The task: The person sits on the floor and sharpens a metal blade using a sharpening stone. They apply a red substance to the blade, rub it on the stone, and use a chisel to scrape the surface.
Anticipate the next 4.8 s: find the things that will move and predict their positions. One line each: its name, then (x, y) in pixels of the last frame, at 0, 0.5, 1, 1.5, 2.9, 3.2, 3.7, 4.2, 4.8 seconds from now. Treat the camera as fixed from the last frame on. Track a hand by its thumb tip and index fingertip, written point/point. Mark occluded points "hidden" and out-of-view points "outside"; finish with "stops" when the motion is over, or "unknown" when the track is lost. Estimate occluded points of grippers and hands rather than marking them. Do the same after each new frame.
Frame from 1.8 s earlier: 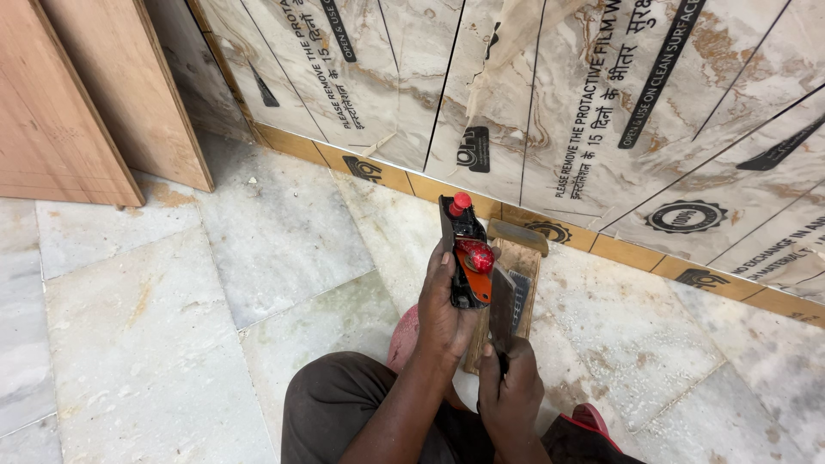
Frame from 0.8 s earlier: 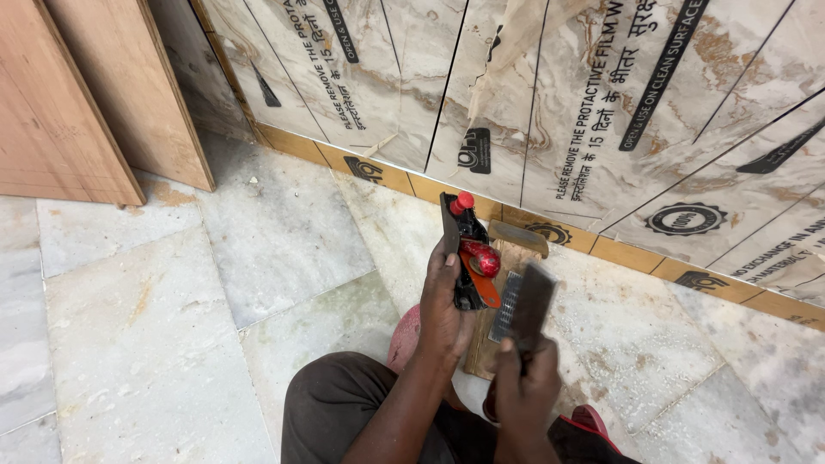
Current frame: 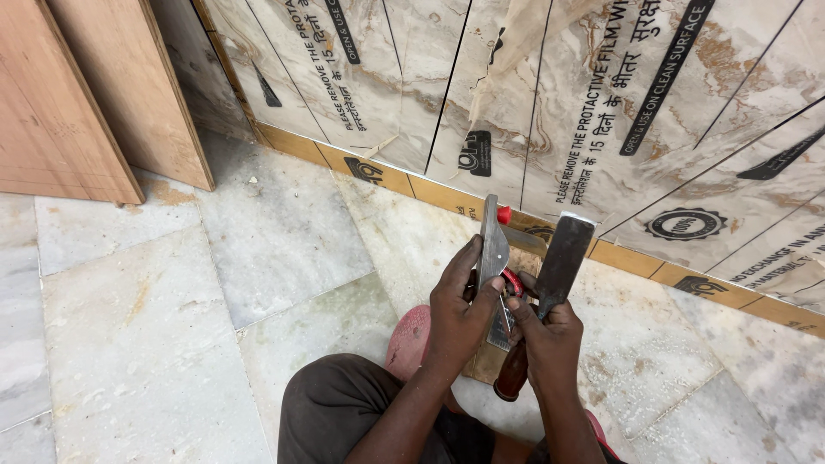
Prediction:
hand plane with red knobs: (494, 255) (495, 255) (491, 256) (466, 261) (490, 253) (502, 259) (506, 258) (500, 259) (496, 257)
wide chisel with wooden handle: (545, 307) (545, 310) (547, 314) (506, 363) (555, 322) (542, 319) stops
left hand: (497, 280)/(476, 239) (499, 282)/(476, 236) (492, 281)/(469, 243) (459, 264)/(462, 239) (499, 285)/(459, 235) (512, 291)/(469, 234) (511, 294)/(489, 248) (503, 288)/(480, 241) (498, 282)/(484, 240)
right hand: (511, 301)/(522, 278) (514, 300)/(523, 280) (529, 300)/(528, 283) (494, 353)/(492, 338) (534, 303)/(533, 288) (521, 298)/(518, 285) (519, 298)/(516, 287) (523, 298)/(521, 281) (512, 302)/(521, 284)

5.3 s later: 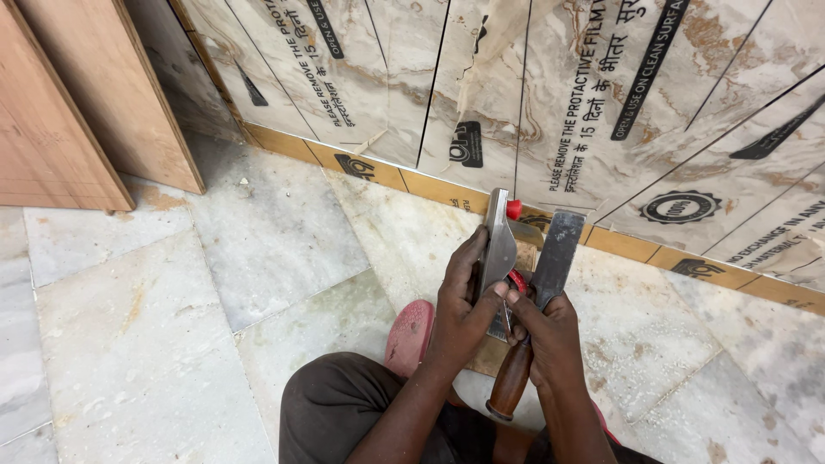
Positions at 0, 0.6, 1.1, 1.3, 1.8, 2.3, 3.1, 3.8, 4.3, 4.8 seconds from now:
hand plane with red knobs: (499, 253) (511, 257) (513, 257) (511, 257) (510, 257) (509, 258) (511, 256) (523, 268) (548, 279) (549, 292)
wide chisel with wooden handle: (538, 312) (540, 314) (541, 313) (543, 312) (545, 309) (544, 311) (542, 316) (524, 343) (525, 369) (552, 332)
left hand: (502, 284)/(481, 232) (510, 292)/(485, 235) (511, 290)/(488, 234) (508, 292)/(487, 236) (509, 292)/(484, 237) (508, 295)/(483, 236) (517, 299)/(485, 232) (539, 320)/(490, 242) (541, 338)/(519, 247) (536, 337)/(526, 261)
right hand: (511, 291)/(516, 285) (513, 290)/(521, 287) (513, 292)/(519, 285) (515, 294)/(520, 284) (516, 295)/(523, 287) (514, 294)/(521, 286) (519, 296)/(522, 296) (536, 315)/(527, 324) (540, 316)/(531, 293) (538, 318)/(538, 293)

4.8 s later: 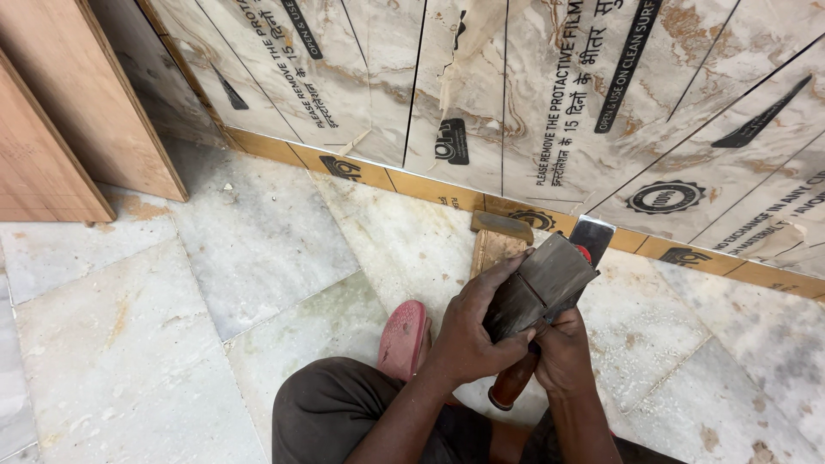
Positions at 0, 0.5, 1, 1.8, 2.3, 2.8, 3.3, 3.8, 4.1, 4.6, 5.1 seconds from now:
hand plane with red knobs: (539, 289) (520, 294) (519, 271) (514, 267) (513, 267) (500, 268) (501, 268) (495, 267) (489, 268) (494, 271) (501, 273)
wide chisel with wooden handle: (544, 329) (559, 315) (534, 328) (541, 333) (545, 327) (534, 326) (537, 324) (533, 319) stops
left hand: (527, 336)/(514, 259) (524, 332)/(513, 266) (532, 314)/(492, 249) (525, 302)/(502, 252) (512, 297)/(487, 255) (497, 282)/(493, 261) (495, 282)/(494, 258) (496, 286)/(489, 255) (485, 277)/(489, 258) (492, 279)/(490, 259) (505, 293)/(487, 258)
right hand: (530, 315)/(529, 290) (523, 318)/(532, 300) (516, 317)/(513, 323) (528, 308)/(520, 303) (528, 306)/(520, 298) (504, 312)/(513, 292) (506, 309)/(514, 290) (502, 306)/(517, 288) (497, 308)/(512, 287) (500, 308)/(509, 290) (504, 302)/(509, 292)

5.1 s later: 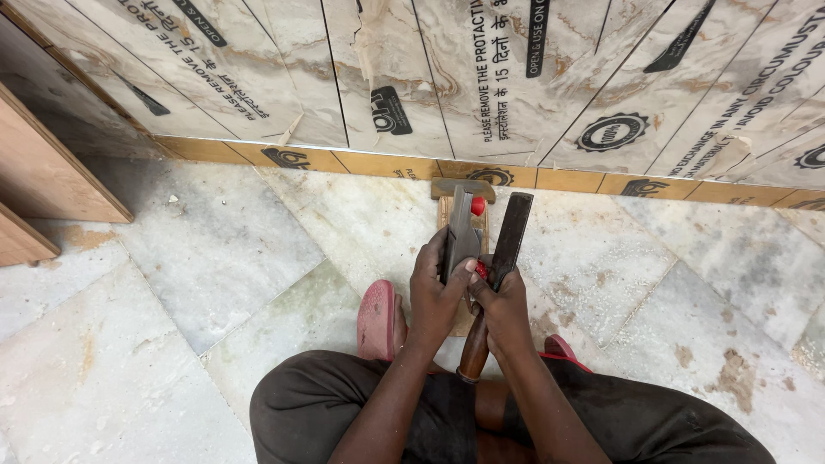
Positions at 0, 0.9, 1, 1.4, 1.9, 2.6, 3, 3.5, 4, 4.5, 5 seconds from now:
hand plane with red knobs: (463, 244) (454, 246) (451, 246) (428, 242) (424, 245) (407, 240) (408, 239) (409, 237) (414, 236) (485, 255) (492, 258)
wide chisel with wooden handle: (498, 286) (489, 288) (489, 288) (485, 300) (488, 305) (475, 319) (475, 319) (479, 319) (486, 323) (511, 306) (511, 309)
left hand: (468, 263)/(447, 231) (460, 258)/(442, 234) (453, 254)/(442, 236) (422, 242)/(437, 238) (423, 243)/(431, 238) (416, 241)/(404, 230) (419, 241)/(407, 231) (420, 239)/(408, 230) (426, 240)/(412, 230) (501, 281)/(463, 245) (501, 287)/(483, 240)
right hand: (470, 272)/(476, 261) (462, 276)/(468, 263) (462, 275)/(469, 261) (456, 292)/(462, 281) (466, 295)/(470, 279) (464, 321)/(462, 314) (464, 318)/(461, 321) (467, 319)/(464, 320) (473, 313)/(469, 312) (502, 290)/(494, 291) (499, 291)/(490, 296)

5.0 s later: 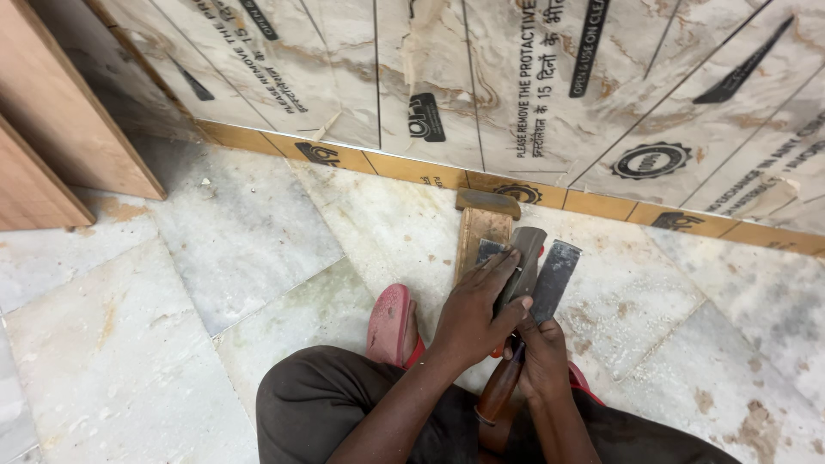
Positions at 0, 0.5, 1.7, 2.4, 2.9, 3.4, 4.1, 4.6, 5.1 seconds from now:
hand plane with red knobs: (520, 273) (523, 277) (441, 256) (456, 264) (372, 203) (340, 226) (340, 233) stops
wide chisel with wooden handle: (532, 327) (535, 328) (501, 338) (494, 340) (542, 329) (514, 332) (517, 323) stops
left hand: (528, 304)/(513, 254) (525, 305)/(516, 262) (435, 245)/(452, 251) (439, 251)/(465, 258) (389, 219)/(374, 219) (357, 238)/(331, 238) (354, 245)/(332, 246) stops
right hand: (522, 308)/(512, 312) (525, 305)/(513, 314) (492, 335)/(485, 333) (485, 335)/(477, 331) (536, 312)/(537, 301) (510, 313)/(509, 305) (518, 305)/(514, 302) (519, 307)/(512, 303) (533, 306)/(520, 304)

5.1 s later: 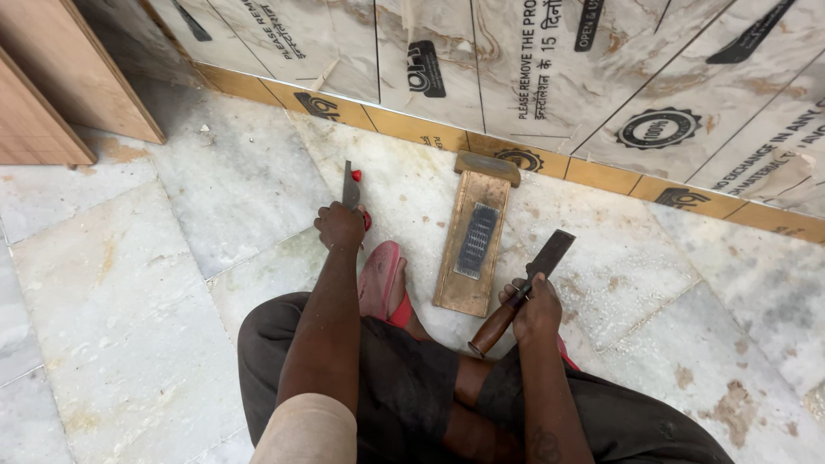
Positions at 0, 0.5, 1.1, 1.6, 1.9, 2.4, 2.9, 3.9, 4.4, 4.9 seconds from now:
wide chisel with wooden handle: (523, 290) (520, 291) (515, 288) (515, 290) (508, 287) (509, 292) (515, 277) (562, 258) (566, 267) (567, 267)
dark patterned sharpening plate: (477, 240) (477, 240) (475, 234) (442, 215) (399, 176) (309, 191) (312, 198) stops
left hand: (363, 207)/(344, 213) (379, 190)/(350, 170) (481, 264)/(466, 232) (457, 238)/(433, 211) (402, 199)/(386, 179) (313, 207)/(295, 190) (465, 245)/(436, 203) (471, 194)/(464, 159) (475, 196)/(479, 159) (468, 181)/(454, 159)
right hand: (542, 276)/(530, 273) (524, 280)/(523, 274) (523, 275)/(520, 270) (521, 275)/(519, 271) (512, 276)/(511, 272) (512, 277)/(509, 273) (519, 269)/(514, 266) (549, 250)/(567, 250) (553, 261)/(569, 251) (559, 256)/(568, 239)

